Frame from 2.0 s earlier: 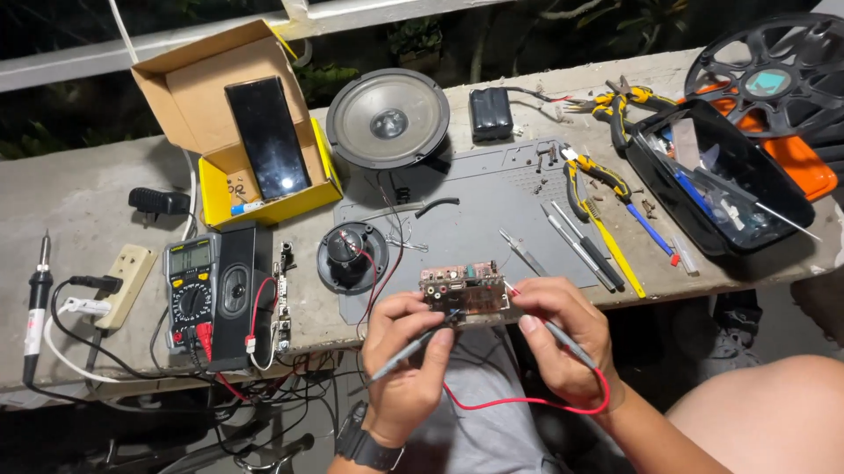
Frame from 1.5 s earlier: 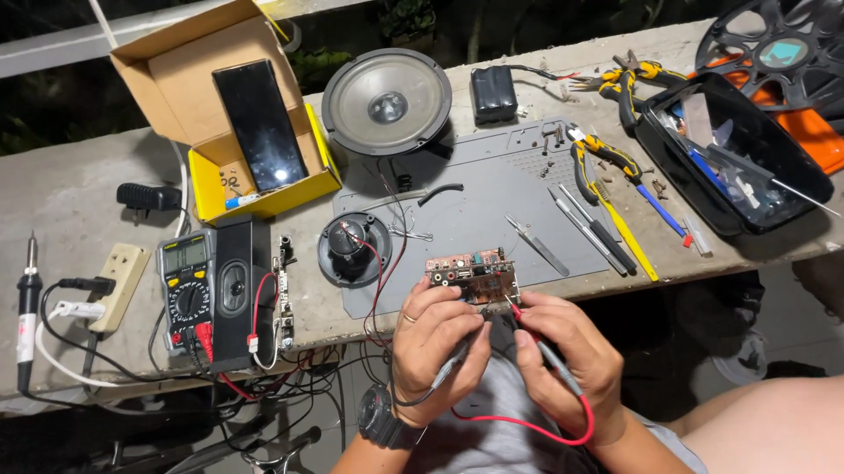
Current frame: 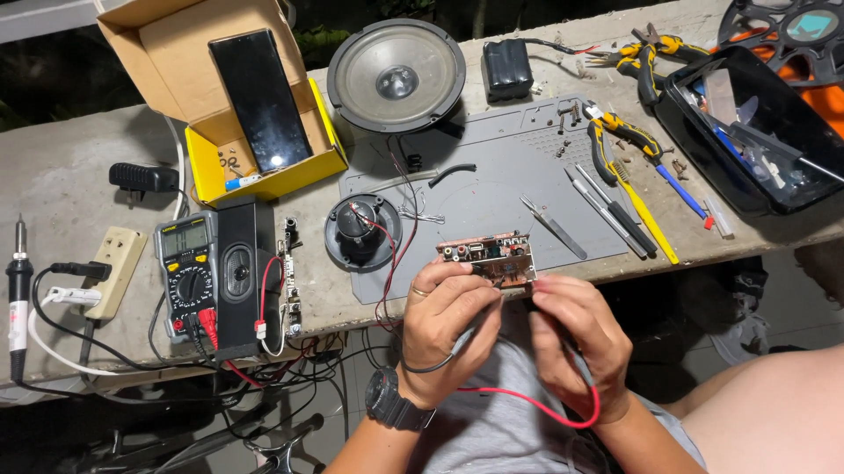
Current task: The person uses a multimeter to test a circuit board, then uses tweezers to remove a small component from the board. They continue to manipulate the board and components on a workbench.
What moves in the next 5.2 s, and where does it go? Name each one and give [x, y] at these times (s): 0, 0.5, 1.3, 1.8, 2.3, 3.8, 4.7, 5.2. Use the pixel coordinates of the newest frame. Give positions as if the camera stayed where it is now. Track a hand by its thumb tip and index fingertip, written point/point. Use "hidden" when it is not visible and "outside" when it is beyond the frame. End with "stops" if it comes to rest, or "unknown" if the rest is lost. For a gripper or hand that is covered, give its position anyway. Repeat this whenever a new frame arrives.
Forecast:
circuit board with metal heatsink: [488, 261] [487, 257] [484, 244] [478, 231] [479, 229] [484, 234] [476, 241] [474, 243]
red-lead multimeter probe: [572, 353] [568, 277] [578, 259] [567, 236] [565, 233] [588, 258] [589, 274] [567, 252]
black-lead multimeter probe: [463, 338] [440, 328] [446, 326] [451, 316] [460, 306] [465, 317] [453, 333] [456, 333]
left hand: [500, 299]/[499, 297] [481, 290]/[474, 285] [490, 293]/[480, 288] [485, 288]/[481, 283] [493, 276]/[490, 274] [504, 286]/[498, 283] [489, 296]/[485, 291] [488, 295]/[489, 290]
right hand: [541, 310]/[537, 301] [533, 268]/[528, 251] [541, 247]/[529, 240] [525, 219]/[515, 216] [523, 215]/[513, 208] [550, 257]/[542, 244] [546, 269]/[550, 249] [542, 276]/[557, 231]

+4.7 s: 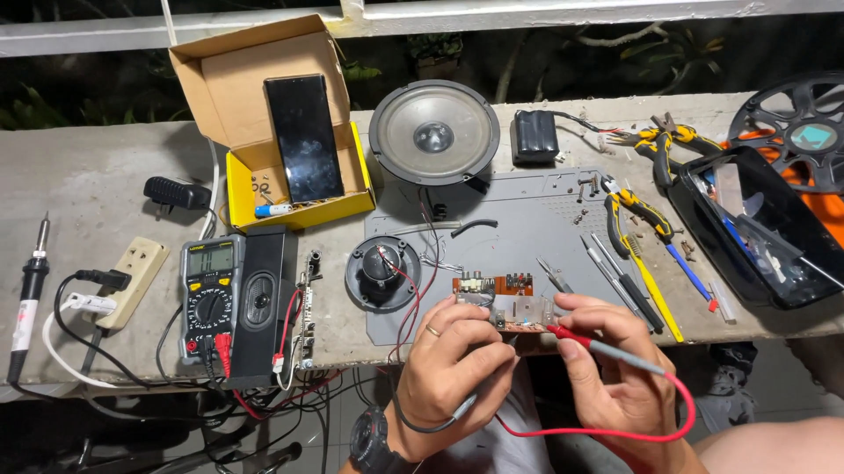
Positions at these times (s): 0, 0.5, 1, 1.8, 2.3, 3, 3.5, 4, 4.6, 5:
red-lead multimeter probe: [611, 350] [589, 325] [594, 337] [585, 342] [578, 345] [579, 347] [580, 349] [579, 351] [579, 351] [599, 343]
right hand: [569, 339]/[574, 320] [563, 344]/[583, 304] [564, 345]/[587, 318] [553, 350]/[569, 331] [548, 346]/[560, 329] [548, 346]/[561, 334] [551, 348]/[561, 336] [551, 348]/[559, 336] [552, 348]/[561, 336] [562, 348]/[588, 333]

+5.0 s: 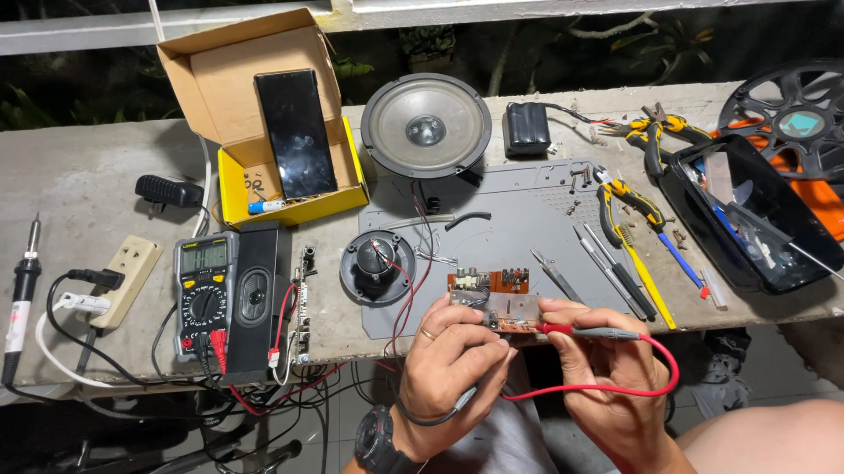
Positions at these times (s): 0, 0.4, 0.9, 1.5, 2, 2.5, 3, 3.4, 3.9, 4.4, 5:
circuit board with metal heatsink: [494, 300] [493, 294] [500, 286] [495, 285] [495, 285] [502, 284] [510, 319] [509, 319] [504, 323] stops
red-lead multimeter probe: [592, 332] [597, 324] [631, 341] [527, 367] [512, 424] [508, 404] stops
black-lead multimeter probe: [471, 390] [458, 373] [442, 344] [479, 411] [490, 436] stops
left hand: [507, 354]/[504, 349] [508, 348]/[501, 349] [501, 328]/[492, 330] [512, 444]/[512, 429] [500, 420]/[486, 403] [480, 306]/[469, 271] [491, 344]/[471, 319] [486, 342]/[464, 309] [483, 341]/[463, 304] stops
right hand: [556, 337]/[581, 321] [565, 330]/[591, 314] [604, 338]/[608, 323] [540, 413]/[544, 395] [525, 416]/[527, 401] [556, 308]/[559, 258] [562, 341]/[552, 311] [566, 349]/[545, 293] [566, 355]/[544, 288] [567, 359]/[536, 292] [563, 356]/[532, 294]

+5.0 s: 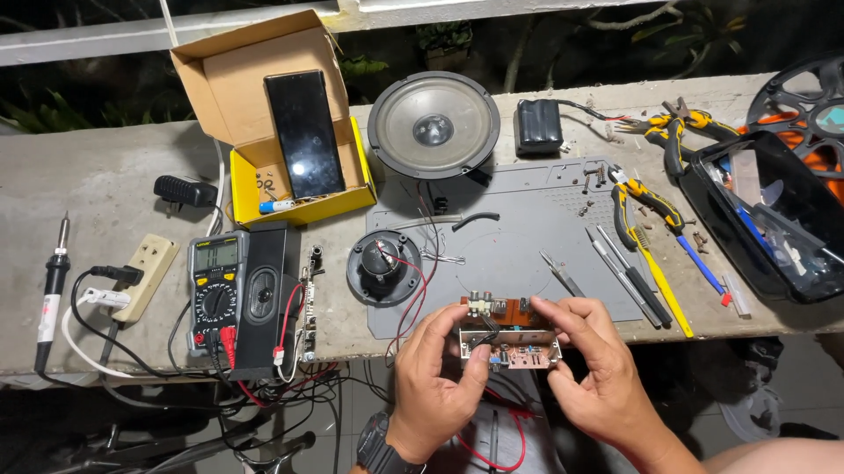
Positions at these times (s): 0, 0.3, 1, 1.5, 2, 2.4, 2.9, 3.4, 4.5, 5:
left hand: [482, 346]/[467, 309] [481, 347]/[466, 310] [492, 352]/[468, 304] [488, 350]/[464, 300] [488, 351]/[464, 300] [490, 353]/[466, 300] [496, 369]/[468, 298] [497, 379]/[470, 301] [493, 361]/[469, 284] [478, 340]/[457, 283]
right hand: [565, 365]/[534, 302] [564, 364]/[534, 301] [568, 357]/[539, 301] [552, 353]/[536, 300] [551, 356]/[533, 300] [547, 356]/[535, 298] [537, 360]/[541, 294] [547, 366]/[541, 299] [535, 382]/[561, 297] [533, 371]/[555, 294]

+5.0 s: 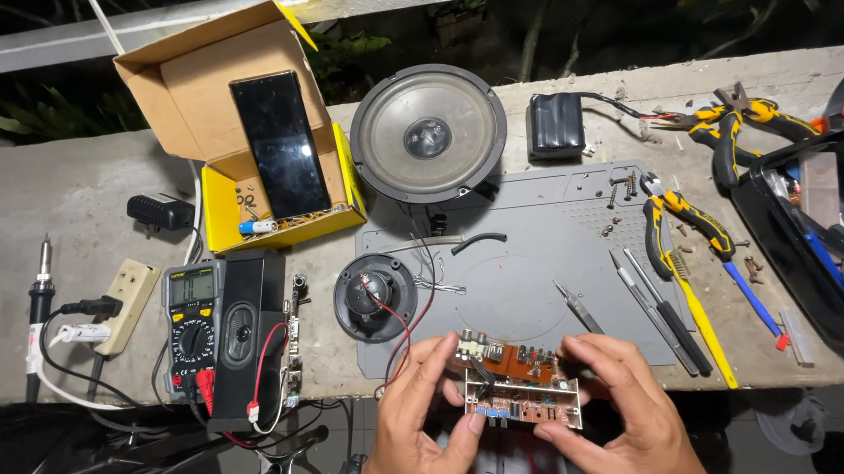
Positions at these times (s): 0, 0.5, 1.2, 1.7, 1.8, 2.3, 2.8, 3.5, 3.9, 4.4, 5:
left hand: [473, 409]/[451, 335] [475, 404]/[428, 325] [474, 397]/[427, 324] [475, 397]/[429, 324] [475, 398]/[429, 324] [475, 403]/[430, 326] [476, 401]/[431, 325] [477, 401]/[426, 326] [467, 406]/[430, 331] [470, 429]/[430, 346] [465, 417]/[437, 343]

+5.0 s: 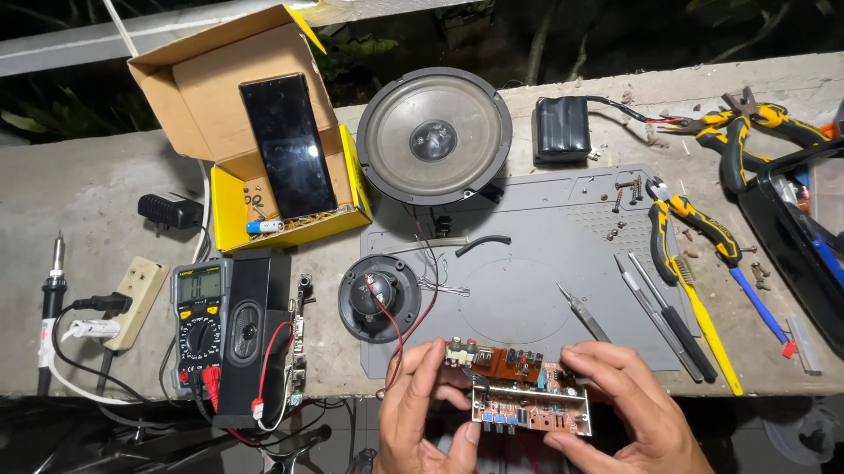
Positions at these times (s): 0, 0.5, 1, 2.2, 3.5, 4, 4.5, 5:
circuit board with metal heatsink: [524, 391] [526, 389] [525, 392] [527, 387] [523, 386] [524, 389] [515, 377] [515, 376]
left hand: [467, 418]/[440, 344] [466, 408]/[431, 338] [459, 408]/[433, 337] [465, 416]/[438, 349] [466, 423]/[447, 358] [443, 404]/[445, 381] [452, 407]/[439, 418] [452, 409]/[438, 430]
right hand: [549, 436]/[566, 355] [560, 451]/[598, 352] [555, 456]/[602, 368] [557, 427]/[576, 353] [550, 422]/[582, 363] [549, 421]/[578, 368] [546, 409]/[547, 382] [548, 403]/[543, 393]

